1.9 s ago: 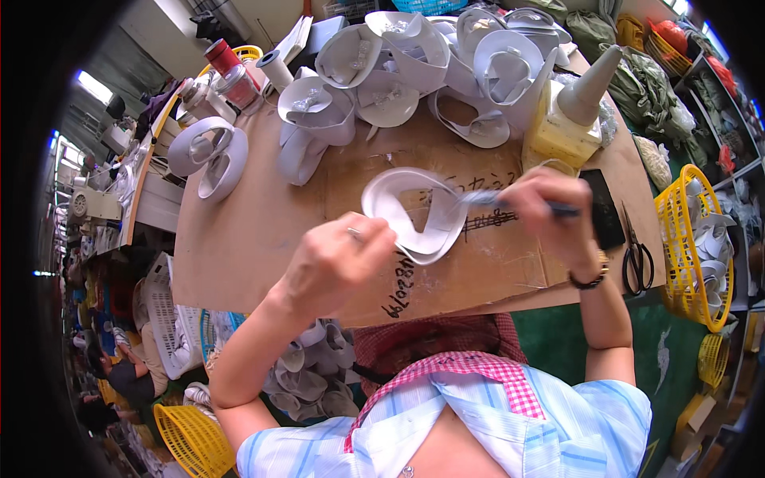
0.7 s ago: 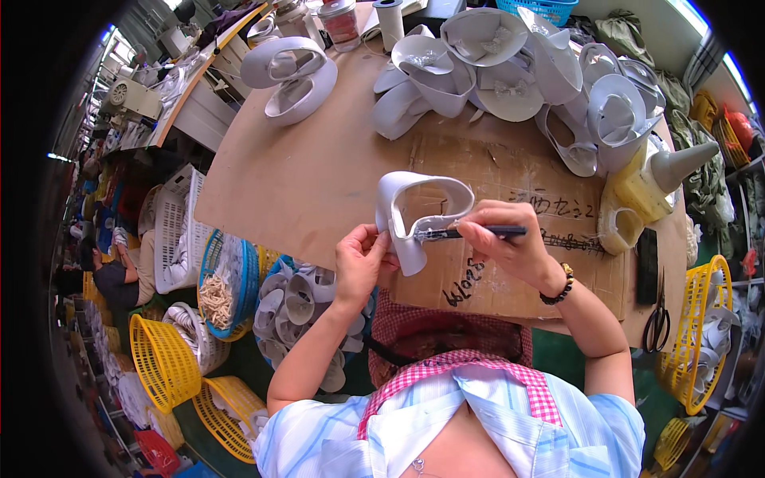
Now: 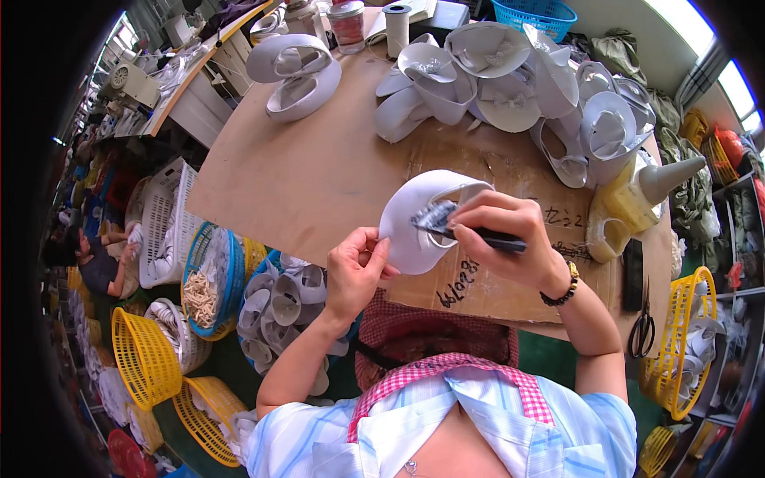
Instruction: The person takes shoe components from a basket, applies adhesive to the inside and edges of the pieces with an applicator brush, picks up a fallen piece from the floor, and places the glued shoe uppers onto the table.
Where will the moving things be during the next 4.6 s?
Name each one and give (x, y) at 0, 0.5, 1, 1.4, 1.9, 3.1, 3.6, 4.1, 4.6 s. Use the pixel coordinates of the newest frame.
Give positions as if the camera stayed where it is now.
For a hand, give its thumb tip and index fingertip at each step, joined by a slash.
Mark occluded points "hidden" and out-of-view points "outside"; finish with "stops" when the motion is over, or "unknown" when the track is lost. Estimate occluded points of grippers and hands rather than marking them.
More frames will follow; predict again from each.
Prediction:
black-handled glue brush: (469, 232) (586, 189) (549, 220) (546, 242) (619, 289) (589, 269) (552, 289) (566, 276) (590, 292)
white shoe upper: (427, 220) (320, 220) (267, 326) hidden hidden hidden hidden hidden hidden
white shoe upper: (287, 57) (287, 57) (287, 57) (287, 57) (340, 74) (564, 208) (515, 219) (535, 219) (541, 242)
white shoe upper: hidden hidden hidden hidden (338, 116) (408, 152) stops
left hand: (386, 240)/(389, 238) (275, 266)/(277, 258) (276, 349)/(273, 342) (277, 172)/(258, 158) (325, 86)/(306, 73) (438, 155)/(442, 146) (428, 228)/(489, 208) (505, 233)/(507, 243) (491, 235)/(465, 197)
right hand: (464, 235)/(465, 233) (621, 169)/(595, 172) (572, 198)/(555, 213) (560, 224)/(543, 238) (641, 278)/(623, 292) (602, 242)/(602, 253) (556, 237)/(547, 257) (534, 258)/(540, 234) (606, 263)/(582, 243)

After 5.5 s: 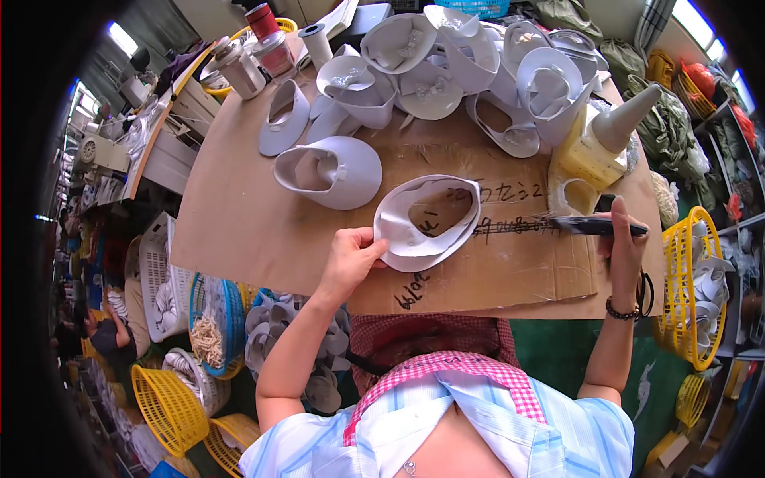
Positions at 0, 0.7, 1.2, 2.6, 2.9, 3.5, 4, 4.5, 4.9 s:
black-handled glue brush: (592, 226) (489, 215) (595, 208) (473, 171) (477, 204) (614, 203) (607, 233) (594, 224) (573, 233)
white shoe upper: (427, 222) (433, 223) (468, 211) (441, 190) (440, 202) (504, 226) (437, 248) (440, 243) (440, 240)
left hand: (385, 239)/(393, 240) (394, 245)/(401, 238) (428, 191)/(433, 188) (402, 192)/(426, 167) (394, 202)/(415, 172) (423, 261)/(469, 233) (393, 291)/(422, 278) (390, 286)/(425, 272) (411, 297)/(409, 264)
right hand: (606, 197)/(593, 214) (487, 209)/(482, 212) (605, 186)/(603, 200) (474, 161)/(467, 163) (475, 194)/(464, 203) (662, 200)/(639, 195) (615, 215)/(603, 225) (602, 211)/(593, 213) (587, 225)/(571, 225)

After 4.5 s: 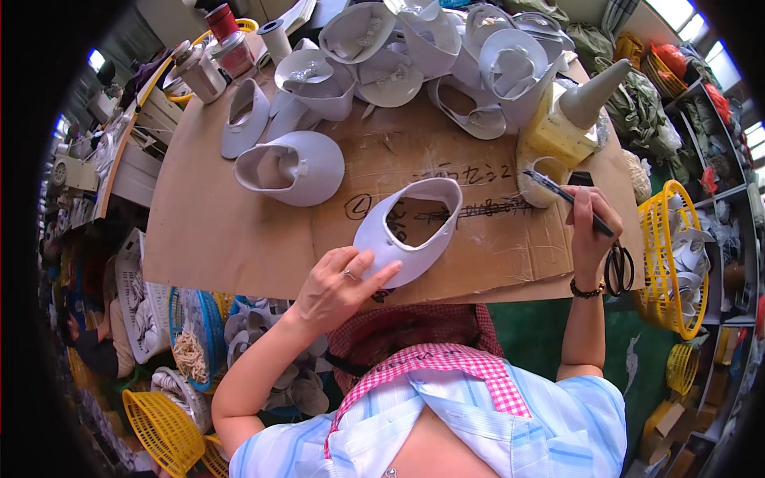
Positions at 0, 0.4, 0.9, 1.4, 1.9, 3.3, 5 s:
black-handled glue brush: (568, 201) (547, 212) (476, 260) (570, 198) (473, 274) (378, 187) (417, 284)
white shoe upper: (409, 232) (408, 229) (404, 224) (409, 233) (429, 242) (246, 356) hidden
white shoe upper: (290, 168) (290, 168) (290, 168) (290, 168) (290, 168) (290, 168) (407, 214)
left hand: (361, 280)/(395, 263) (384, 290)/(379, 256) (381, 280)/(381, 250) (376, 225)/(382, 219) (406, 248)/(409, 236) (246, 359)/(236, 353) (372, 223)/(372, 215)
right hand: (574, 187)/(566, 189) (560, 202)/(544, 203) (478, 253)/(472, 255) (574, 180)/(570, 187) (475, 286)/(474, 282) (362, 205)/(349, 172) (429, 286)/(402, 243)

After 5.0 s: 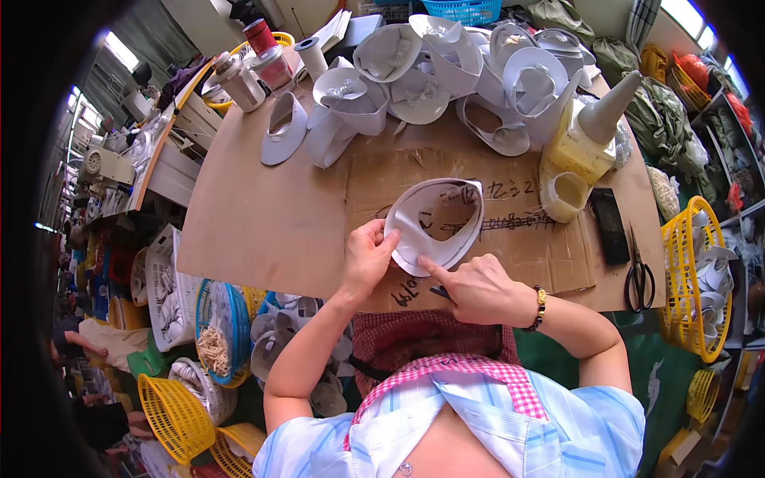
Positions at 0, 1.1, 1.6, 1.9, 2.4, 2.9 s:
black-handled glue brush: (440, 292) (501, 201) (433, 247) (475, 256) (534, 200) (495, 225)
white shoe upper: (434, 226) (474, 203) (431, 242) (440, 242) (449, 211) (448, 212)
left hand: (401, 232)/(401, 225) (463, 185)/(475, 163) (393, 257)/(397, 233) (398, 253)/(405, 229) (424, 167)/(430, 163) (433, 164)/(446, 163)
right hand: (451, 294)/(428, 252) (503, 209)/(503, 204) (433, 252)/(433, 248) (472, 257)/(473, 258) (542, 189)/(528, 198) (483, 226)/(483, 224)

